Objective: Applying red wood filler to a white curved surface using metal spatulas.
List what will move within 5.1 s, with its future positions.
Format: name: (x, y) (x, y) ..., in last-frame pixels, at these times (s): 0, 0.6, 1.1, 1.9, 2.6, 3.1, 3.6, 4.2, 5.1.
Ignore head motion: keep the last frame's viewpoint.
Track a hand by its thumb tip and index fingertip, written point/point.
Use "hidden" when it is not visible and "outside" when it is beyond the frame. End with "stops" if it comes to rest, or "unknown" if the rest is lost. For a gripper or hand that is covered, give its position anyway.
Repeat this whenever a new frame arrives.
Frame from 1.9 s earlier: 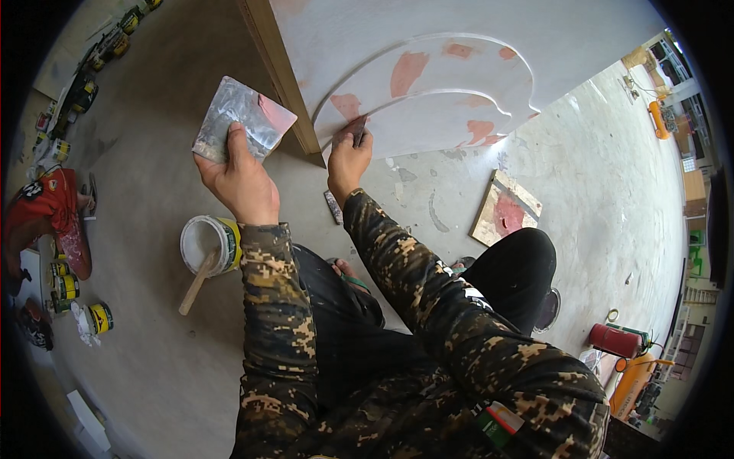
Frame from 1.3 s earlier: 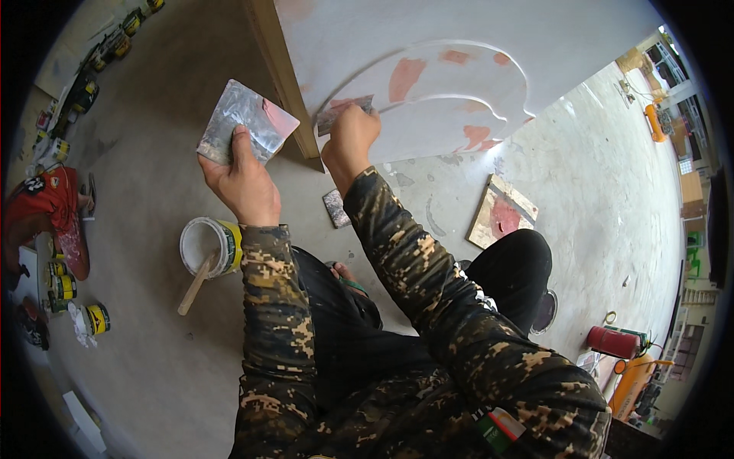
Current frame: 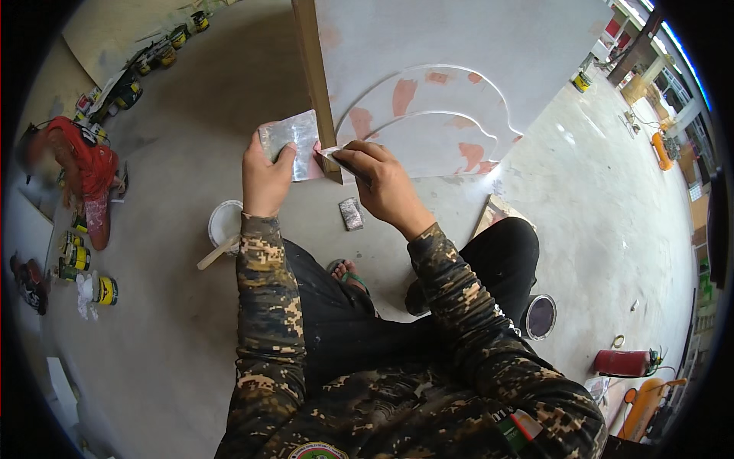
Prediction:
large shiny metal spatula with pink filler: (291, 146) (253, 134) (260, 129) (260, 135) (259, 139) (261, 148) (262, 137) stops
small dark metal spatula: (334, 157) (345, 181) (343, 161) (332, 168) (323, 164) (302, 168) (347, 166) (343, 149) (311, 133)
left hand: (291, 143)/(285, 128) (246, 135)/(234, 129) (254, 129)/(243, 122) unknown
right hand: (362, 173)/(341, 154) (340, 186)/(340, 174) (337, 162)/(345, 153) (336, 163)/(339, 156) (334, 158)/(335, 146) (297, 179)/(295, 162) (348, 162)/(349, 156) (351, 144)/(349, 138) (332, 126)/(309, 118)

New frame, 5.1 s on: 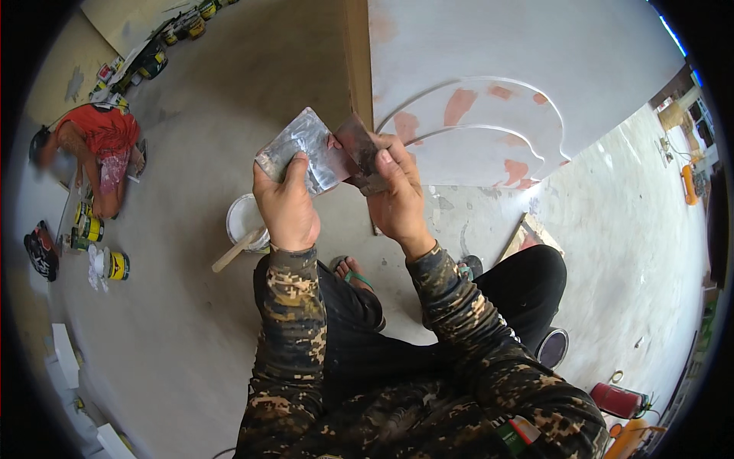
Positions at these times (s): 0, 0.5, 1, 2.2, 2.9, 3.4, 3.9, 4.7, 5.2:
large shiny metal spatula with pink filler: (302, 153) (299, 150) (306, 157) (310, 156) hidden hidden (314, 159) stops
small dark metal spatula: (361, 154) (384, 189) (389, 153) (449, 108) stops
right hand: (387, 150)/(360, 135) (388, 194)/(376, 183) (396, 190)/(381, 167) (440, 136)/(430, 119) stops

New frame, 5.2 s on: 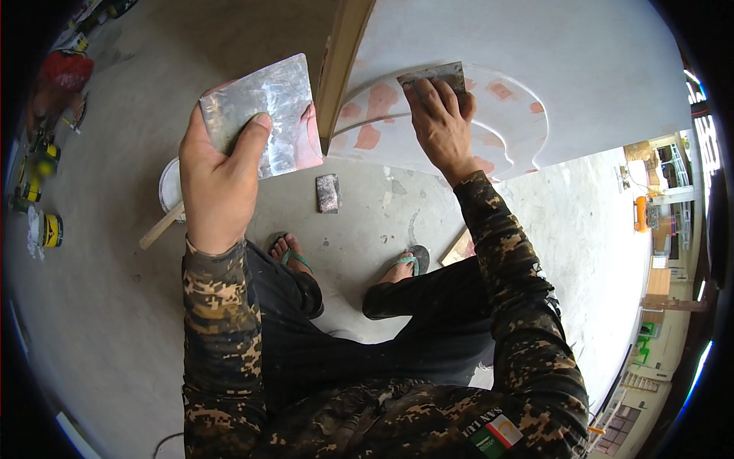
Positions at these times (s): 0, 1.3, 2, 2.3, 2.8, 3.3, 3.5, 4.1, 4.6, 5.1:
large shiny metal spatula with pink filler: (263, 117) (272, 116) (243, 108) (250, 105) (212, 99) (224, 103) (226, 106) (231, 106) (221, 110) (227, 104)
small dark metal spatula: (432, 84) (410, 106) (380, 133) (357, 106) (385, 134) (375, 110) (375, 107) (379, 104) (374, 108) (371, 114)
left hand: (261, 113)/(251, 96) (268, 114)/(261, 95) (234, 113)/(217, 86) (248, 108)/(226, 81) (205, 103)/(192, 88) (214, 97)/(201, 78) stops
right hand: (419, 112)/(409, 87) (414, 119)/(407, 95) (385, 155)/(373, 127) (372, 159)/(354, 120) (379, 162)/(370, 143) (370, 135)/(357, 112) (370, 133)/(356, 111) (371, 130)/(361, 111) (370, 135)/(358, 112) (355, 141)/(350, 113)

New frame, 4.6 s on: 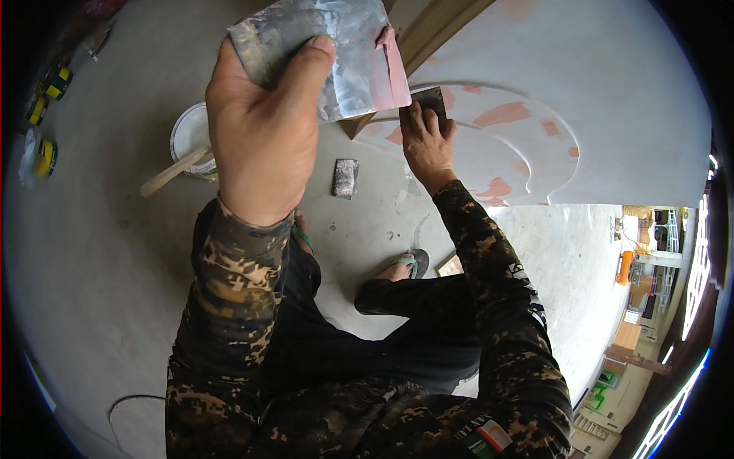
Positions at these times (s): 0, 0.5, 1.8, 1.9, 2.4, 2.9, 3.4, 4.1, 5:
large shiny metal spatula with pink filler: (321, 57) (325, 54) (326, 59) (328, 56) (336, 59) (392, 105) (459, 142) (458, 130) (467, 170)
small dark metal spatula: (423, 107) (423, 113) (380, 116) (384, 113) (406, 120) (472, 128) (487, 181) (490, 210) (496, 196)
left hand: (320, 45)/(306, 19) (321, 44)/(307, 19) (303, 55)/(293, 27) (302, 53)/(292, 26) (313, 50)/(304, 31) (386, 104)/(372, 82) (460, 143)/(454, 120) (459, 124)/(453, 94) (466, 177)/(473, 150)
right hand: (411, 132)/(406, 106) (400, 134)/(404, 105) (390, 117)/(384, 107) (393, 115)/(385, 106) (418, 126)/(409, 111) (503, 149)/(492, 116) (485, 191)/(482, 172) (500, 210)/(489, 187) (472, 226)/(486, 199)

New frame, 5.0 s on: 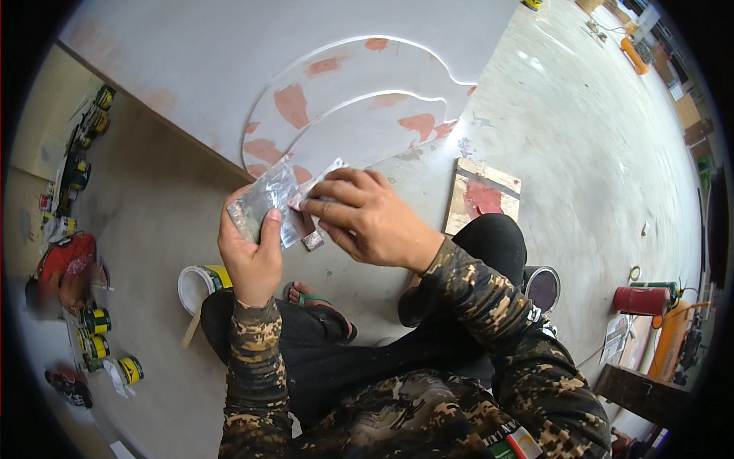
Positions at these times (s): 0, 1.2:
small dark metal spatula: (321, 186) (289, 192)
right hand: (332, 226)/(306, 204) (305, 229)/(287, 206)

